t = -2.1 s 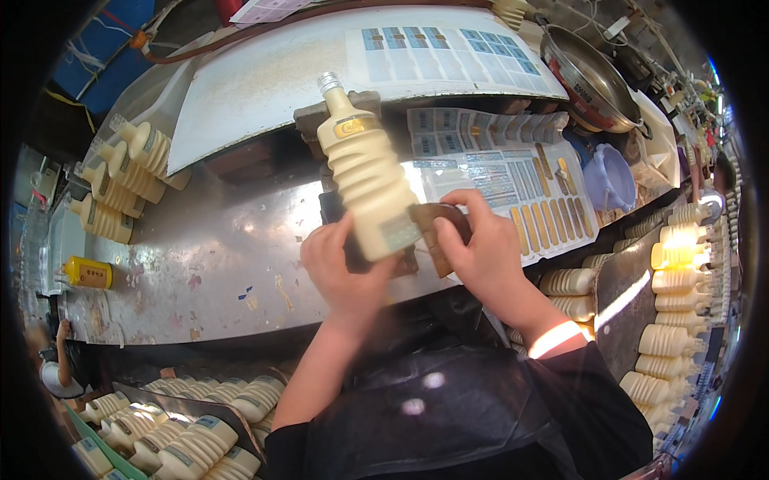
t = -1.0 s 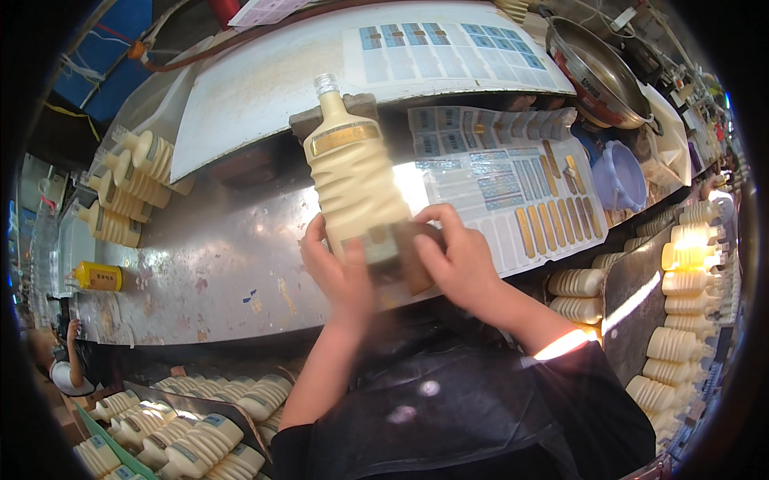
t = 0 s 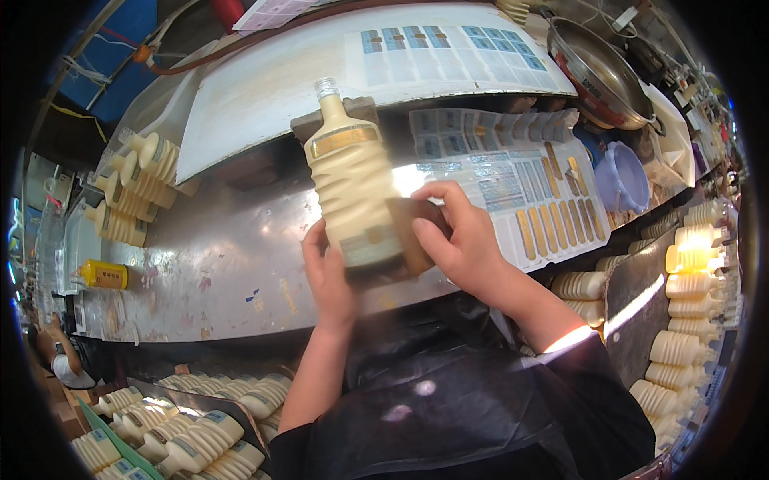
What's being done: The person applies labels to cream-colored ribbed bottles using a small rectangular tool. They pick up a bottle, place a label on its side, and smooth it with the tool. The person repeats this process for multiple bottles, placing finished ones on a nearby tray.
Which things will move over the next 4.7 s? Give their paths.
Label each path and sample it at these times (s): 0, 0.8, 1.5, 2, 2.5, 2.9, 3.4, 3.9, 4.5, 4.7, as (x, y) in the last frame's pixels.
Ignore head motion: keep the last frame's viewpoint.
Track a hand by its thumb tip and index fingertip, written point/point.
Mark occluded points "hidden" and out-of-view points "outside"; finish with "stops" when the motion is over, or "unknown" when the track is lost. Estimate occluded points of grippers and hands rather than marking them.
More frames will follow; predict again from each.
brown rectangular scraper: (415, 232) (395, 255) (430, 233) (519, 273) hidden hidden hidden hidden hidden (480, 269)
narrow blue strip label: hidden hidden hidden hidden hidden hidden hidden (485, 268) (463, 253) (434, 229)
left hand: (342, 245)/(323, 219) (384, 255)/(342, 222) (362, 253)/(321, 220) (370, 258)/(368, 221) (420, 267)/(426, 251) (450, 261)/(459, 250) (457, 274)/(467, 265) (464, 279)/(458, 277) (455, 260)/(459, 255) (414, 236)/(419, 228)
right hand: (423, 223)/(424, 199) (399, 254)/(398, 232) (435, 221)/(429, 202) (514, 239)/(503, 248) (519, 282)/(523, 261) (517, 282)/(518, 258) (497, 239)/(492, 213) (477, 296)/(476, 282) (465, 269)/(463, 238) (429, 220)/(421, 215)

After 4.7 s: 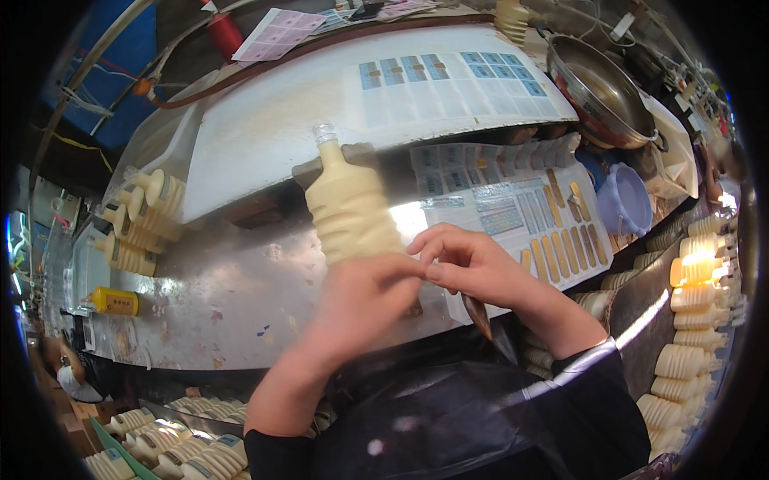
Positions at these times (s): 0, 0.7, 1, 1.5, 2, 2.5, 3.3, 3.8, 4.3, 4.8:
cream ribbed bottle: (352, 216) (352, 216) (352, 216) (355, 230) stops
brown rectangular scraper: (477, 314) (405, 238) (409, 236) (416, 226) (416, 233) (421, 228) (410, 240) (421, 232) (416, 258) (422, 234)
narrow blue strip label: (433, 275) (339, 206) (346, 203) (347, 202) (352, 204) (353, 204) (350, 209) (348, 207) (344, 209) (356, 203)
left hand: (414, 284)/(419, 275) (306, 199)/(310, 194) (325, 203)/(318, 194) (325, 205)/(318, 194) (321, 207)/(315, 194) (318, 210)/(315, 195) (313, 205)/(320, 197) (313, 211)/(311, 197) (345, 236)/(321, 200) (338, 222)/(315, 198)
right hand: (427, 270)/(420, 263) (359, 192)/(372, 196) (363, 190)/(374, 195) (367, 186)/(379, 190) (378, 182)/(386, 190) (384, 177)/(388, 184) (370, 185)/(368, 184) (381, 178)/(369, 179) (389, 200)/(374, 183) (380, 181)/(370, 177)

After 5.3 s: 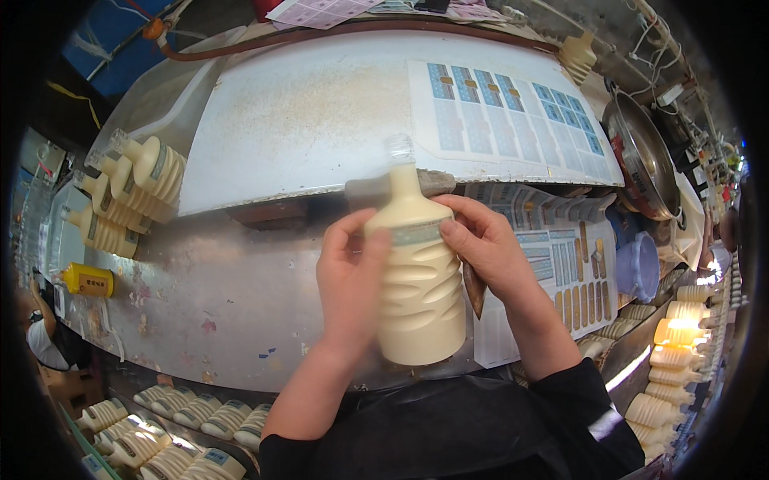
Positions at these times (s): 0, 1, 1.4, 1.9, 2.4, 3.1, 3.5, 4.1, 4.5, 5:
brown rectangular scraper: (473, 288) (480, 286) (481, 283) (466, 295) (468, 292) (463, 290) (479, 259) (441, 185) (443, 188) (393, 170)
narrow blue strip label: (413, 234) (419, 235) (410, 235) (401, 237) (401, 238) (399, 239) (407, 233) (409, 236) (396, 236) hidden
left hand: (383, 231)/(372, 213) (363, 241)/(362, 217) (366, 239)/(360, 216) (357, 239)/(350, 218) (361, 240)/(350, 219) (365, 240)/(354, 216) (357, 229)/(361, 213) (376, 237)/(366, 212) (410, 285)/(370, 228) (439, 278)/(378, 221)
right hand: (441, 226)/(429, 208) (452, 220)/(435, 201) (453, 218)/(429, 201) (439, 225)/(421, 206) (440, 223)/(420, 207) (431, 224)/(420, 211) (476, 200)/(450, 195) (450, 183)/(453, 151) (460, 185)/(466, 150) (407, 194)/(404, 152)

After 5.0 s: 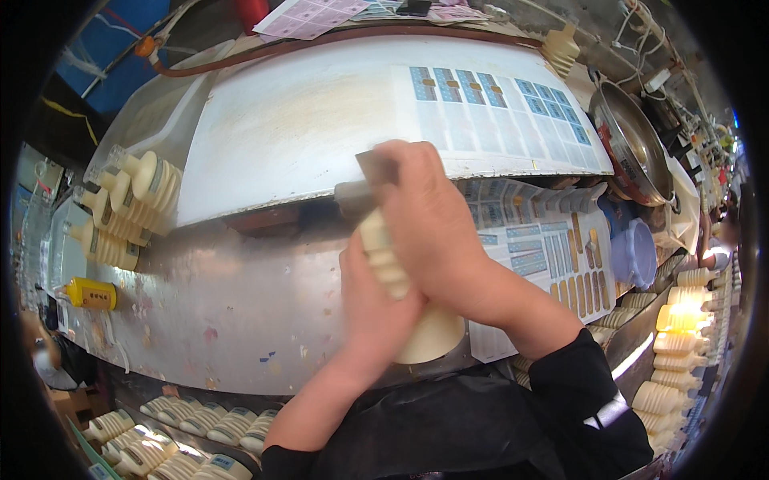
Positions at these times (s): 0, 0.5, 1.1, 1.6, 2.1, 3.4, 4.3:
brown rectangular scraper: (375, 172) (376, 177) (436, 185) (462, 210) (458, 300) (459, 223) (446, 284)
narrow blue strip label: hidden hidden (404, 234) (379, 238) (370, 242) (396, 237) (412, 234)
left hand: (428, 274)/(367, 222) (431, 273)/(364, 224) (368, 230)/(366, 216) (372, 245)/(342, 214) (367, 246)/(353, 217) (341, 231)/(347, 215) (383, 222)/(371, 217)
right hand: (389, 193)/(385, 154) (394, 196)/(386, 158) (446, 190)/(448, 157) (470, 203)/(463, 181) (426, 240)/(421, 220) (457, 194)/(451, 183) (421, 228)/(434, 208)

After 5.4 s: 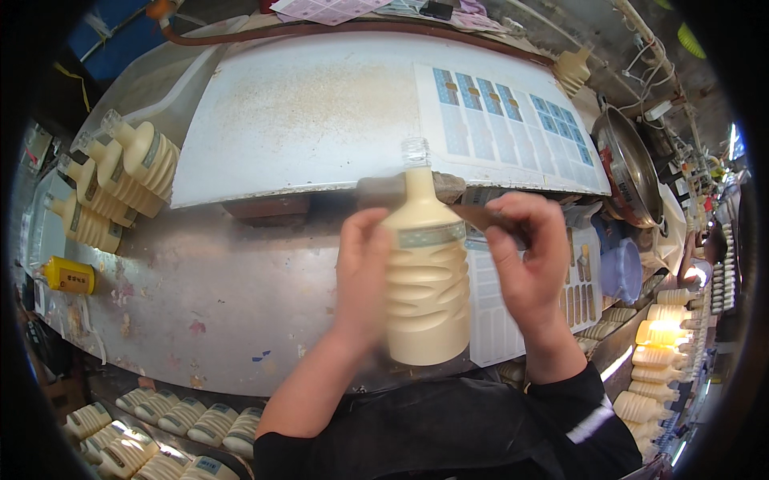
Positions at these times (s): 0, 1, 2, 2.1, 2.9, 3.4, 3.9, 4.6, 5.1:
cream ribbed bottle: (425, 274) (420, 275) (412, 272) (411, 273) (405, 263) (414, 263) (411, 261) stops
brown rectangular scraper: (487, 221) (455, 204) (546, 175) (546, 176) (541, 277) (505, 322) (460, 369) (464, 365) (458, 368)
narrow blue strip label: (429, 235) (418, 237) (400, 232) (398, 233) (402, 213) (411, 212) stops
small blue rectangular label: hidden hidden hidden hidden (528, 227) (427, 330) (417, 326) stops
left hand: (367, 225)/(385, 217) (383, 221)/(384, 212) (417, 324)/(358, 270) (418, 326)/(358, 271) (402, 346)/(365, 310) (412, 321)/(366, 293) (409, 327)/(364, 295) (401, 330)/(362, 294) (408, 333)/(365, 294)
right hand: (488, 229)/(486, 215) (465, 211)/(473, 181) (550, 139)/(544, 133) (550, 140)/(544, 135) (531, 229)/(524, 223) (456, 347)/(448, 340) (433, 327)/(459, 293) stops

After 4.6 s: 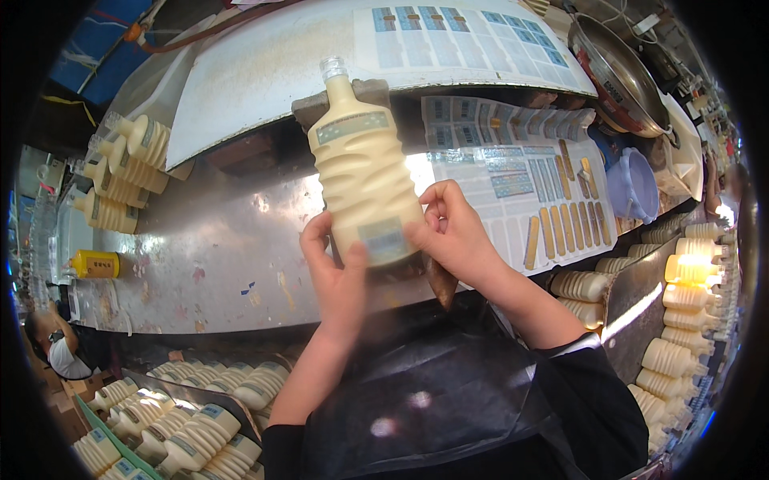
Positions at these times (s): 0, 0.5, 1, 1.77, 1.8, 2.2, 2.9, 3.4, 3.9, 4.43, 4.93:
cream ribbed bottle: (364, 174) (364, 174) (366, 177) (362, 174) (362, 173) (364, 172) (369, 176) (367, 177) (374, 176) (268, 239) (115, 268)
brown rectangular scraper: (442, 284) (436, 288) (442, 253) (401, 245) (401, 245) (418, 239) (417, 245) (416, 249) (403, 280) (471, 214) (501, 182)
narrow blue strip label: (352, 127) (353, 127) (354, 128) (352, 127) (351, 126) (353, 126) (358, 125) (357, 130) (378, 134) (261, 238) hidden
small blue rectangular label: (383, 240) (383, 241) (384, 241) (374, 245) (375, 245) (384, 245) (389, 233) (383, 241) (399, 245) (344, 274) hidden
left hand: (363, 243)/(326, 214) (370, 246)/(328, 214) (378, 252)/(329, 215) (346, 232)/(326, 204) (354, 229)/(327, 203) (355, 225)/(326, 202) (316, 219)/(332, 201) (307, 170)/(317, 150) (339, 111)/(345, 104) (221, 210)/(199, 195) (90, 251)/(89, 270)
right hand: (400, 233)/(424, 202) (397, 238)/(425, 203) (429, 203)/(426, 198) (405, 247)/(412, 219) (404, 247)/(412, 221) (419, 238)/(424, 211) (394, 280)/(383, 265) (422, 243)/(426, 224) (424, 293)/(407, 289) (475, 213)/(480, 188) (507, 170)/(505, 148)

